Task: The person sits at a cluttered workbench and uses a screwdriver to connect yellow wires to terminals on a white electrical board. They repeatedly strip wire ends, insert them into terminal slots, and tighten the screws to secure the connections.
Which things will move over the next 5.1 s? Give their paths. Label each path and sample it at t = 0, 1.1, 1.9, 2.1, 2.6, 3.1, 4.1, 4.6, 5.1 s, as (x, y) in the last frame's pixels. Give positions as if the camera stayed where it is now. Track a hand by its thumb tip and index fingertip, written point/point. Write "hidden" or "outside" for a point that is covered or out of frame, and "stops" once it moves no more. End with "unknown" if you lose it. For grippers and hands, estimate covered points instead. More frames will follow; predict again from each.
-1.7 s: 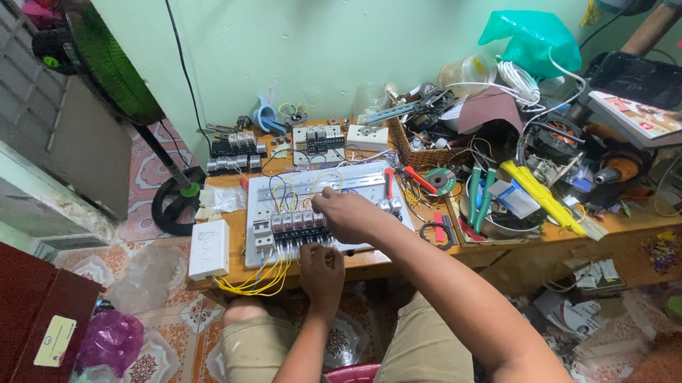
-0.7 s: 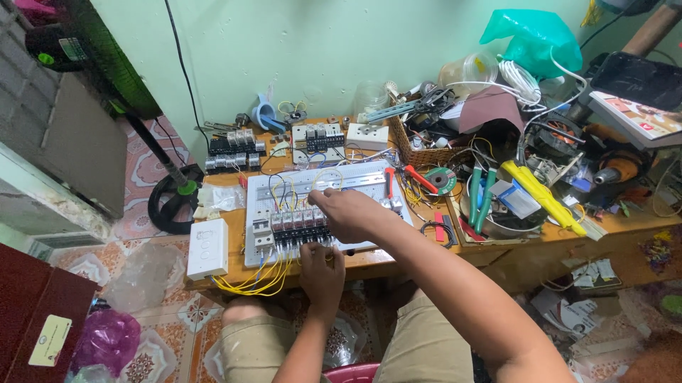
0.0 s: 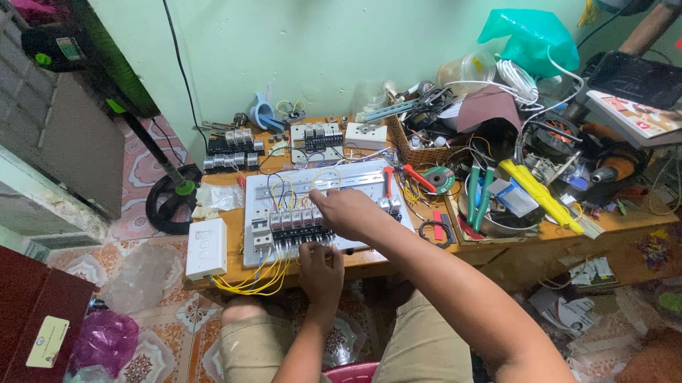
orange and blue screwdriver: hidden hidden hidden hidden (324, 219) (339, 222) (386, 285) (390, 277) (433, 211)
left hand: (331, 247)/(331, 255) (329, 247)/(330, 253) (331, 247)/(331, 253) (330, 246)/(330, 252) (330, 246)/(331, 253) (336, 250)/(331, 255) (333, 253)/(331, 255) (339, 289)/(335, 280) (289, 351)/(285, 343)
right hand: (328, 219)/(321, 203) (328, 216)/(324, 207) (330, 219)/(329, 209) (325, 219)/(329, 208) (322, 219)/(330, 208) (334, 221)/(340, 215) (392, 277)/(388, 279) (393, 288)/(382, 278) (428, 216)/(427, 208)

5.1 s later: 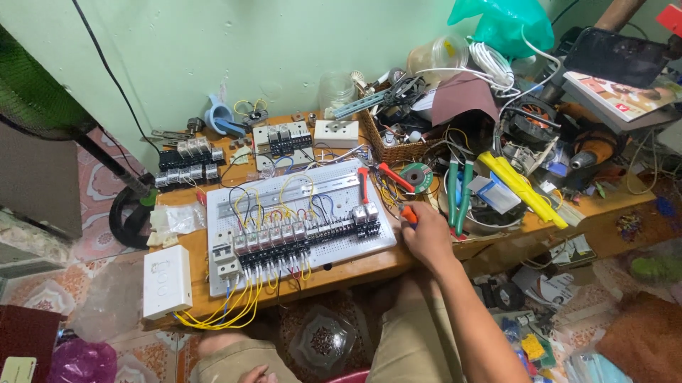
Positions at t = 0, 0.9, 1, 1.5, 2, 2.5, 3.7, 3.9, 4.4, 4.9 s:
orange and blue screwdriver: (410, 216) (403, 198) (407, 207) (359, 357) (382, 354) (371, 363) (374, 356) (368, 356) (378, 296) (394, 305)
short yellow jumper wire: hidden (388, 200) (391, 197) (338, 332) (334, 373) (341, 375) (338, 365) (338, 365) (331, 324) (320, 262)
right hand: (405, 222)/(404, 212) (401, 208)/(394, 203) (397, 207)/(393, 204) (345, 353)/(340, 337) (356, 351)/(347, 337) (343, 364)/(343, 368) (343, 360)/(347, 368) (341, 359)/(345, 369) (353, 299)/(351, 291) (374, 310)/(372, 300)

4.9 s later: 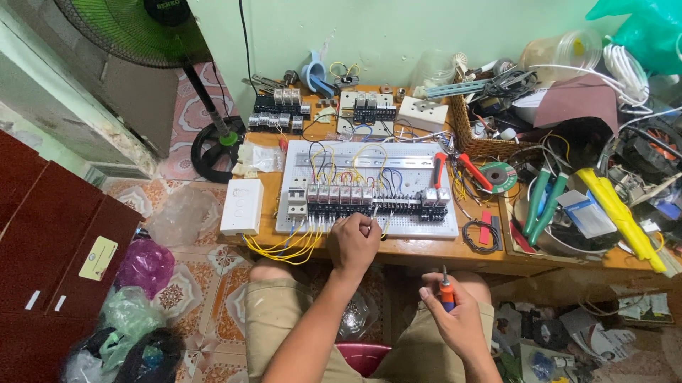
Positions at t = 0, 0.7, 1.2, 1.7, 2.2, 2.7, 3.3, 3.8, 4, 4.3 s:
orange and blue screwdriver: (447, 293) (399, 196) (388, 188) (378, 189) (378, 188) (379, 179) (382, 178) (381, 180) stops
right hand: (425, 290)/(424, 281) (390, 198)/(398, 179) (381, 192)/(382, 173) (371, 194)/(372, 183) (368, 187)/(373, 182) (375, 182)/(374, 173) (375, 178)/(374, 167) (371, 181)/(375, 178) (374, 187)/(377, 179) (374, 189)/(375, 173)

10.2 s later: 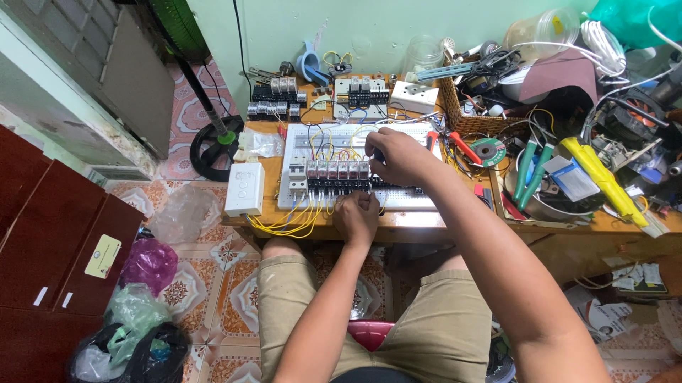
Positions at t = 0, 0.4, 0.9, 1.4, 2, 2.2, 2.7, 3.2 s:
orange and blue screwdriver: (377, 157) (377, 158) (371, 154) (374, 164) (374, 162) (372, 161) (373, 170) (373, 172)
left hand: (372, 198)/(370, 202) (372, 194)/(370, 199) (372, 195)/(371, 200) (373, 194)/(370, 199) (373, 195)/(371, 199) (372, 195)/(371, 199) (383, 213)/(375, 208) (387, 204)/(381, 206)
right hand: (372, 163)/(369, 154) (370, 165)/(368, 152) (369, 160)/(375, 147) (369, 158)/(380, 148) (371, 162)/(379, 151) (366, 164)/(378, 152) (371, 167)/(382, 151) (372, 166)/(386, 151)

